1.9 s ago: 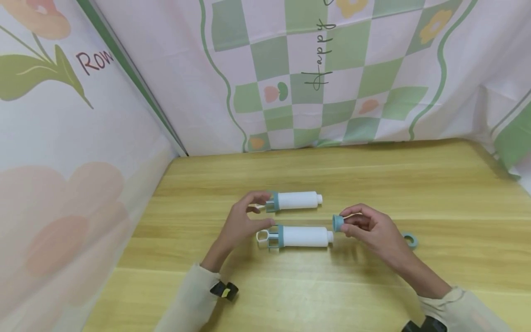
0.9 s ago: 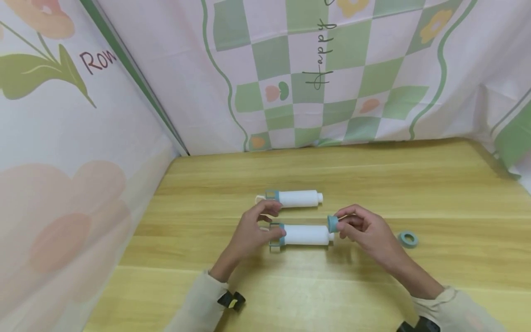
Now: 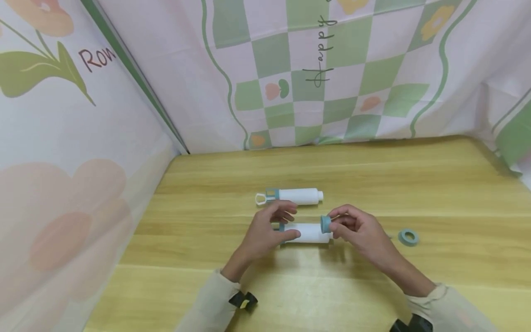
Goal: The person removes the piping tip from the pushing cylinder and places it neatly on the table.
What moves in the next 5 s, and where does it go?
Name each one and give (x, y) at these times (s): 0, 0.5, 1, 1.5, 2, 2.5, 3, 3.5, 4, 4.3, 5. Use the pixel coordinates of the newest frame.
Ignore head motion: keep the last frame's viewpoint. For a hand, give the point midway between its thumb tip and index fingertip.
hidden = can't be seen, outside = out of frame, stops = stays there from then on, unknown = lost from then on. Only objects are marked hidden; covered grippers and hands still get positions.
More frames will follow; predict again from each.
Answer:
teal screw-on ring collar: (325, 224) (323, 225) (320, 226) (319, 226) (318, 225) (315, 223) (315, 225) (315, 227) (317, 230) stops
long teal piping tip: hidden hidden hidden hidden hidden (326, 225) (328, 228) (326, 229) (328, 230) (329, 231) (313, 230)
left hand: (309, 221) (319, 225) (326, 227) (329, 228) (329, 227) (325, 224) (325, 226) (326, 230) (328, 231) stops

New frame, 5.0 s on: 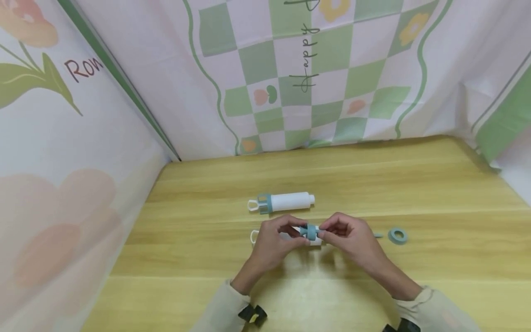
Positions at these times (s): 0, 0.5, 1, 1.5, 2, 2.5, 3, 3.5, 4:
teal screw-on ring collar: (311, 232) (310, 231) (310, 230) (309, 229) (310, 229) (311, 228) (314, 228) (321, 227) (332, 221)
long teal piping tip: (304, 231) (302, 231) (302, 230) (301, 230) (302, 231) (303, 231) (306, 232) (309, 230) (313, 223)
right hand: (330, 231) (329, 233) (329, 229) (323, 229) (323, 229) (325, 228) (327, 228) (333, 227) (345, 220)

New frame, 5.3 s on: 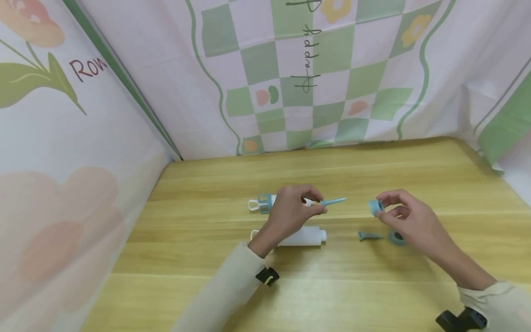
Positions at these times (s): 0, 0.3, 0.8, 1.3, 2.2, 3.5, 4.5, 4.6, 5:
teal screw-on ring collar: (376, 207) (385, 199) (390, 195) (394, 193) (389, 193) (380, 196) stops
long teal piping tip: (332, 201) (342, 196) (354, 188) (361, 186) (363, 191) (361, 198) (366, 196) stops
left hand: (335, 206) (344, 200) (356, 194) (363, 191) (366, 194) (361, 200) (367, 195) (367, 196) (376, 202)
right hand: (388, 206) (396, 198) (402, 196) (404, 194) (398, 192) (388, 195) (395, 193) (396, 192) (402, 193)

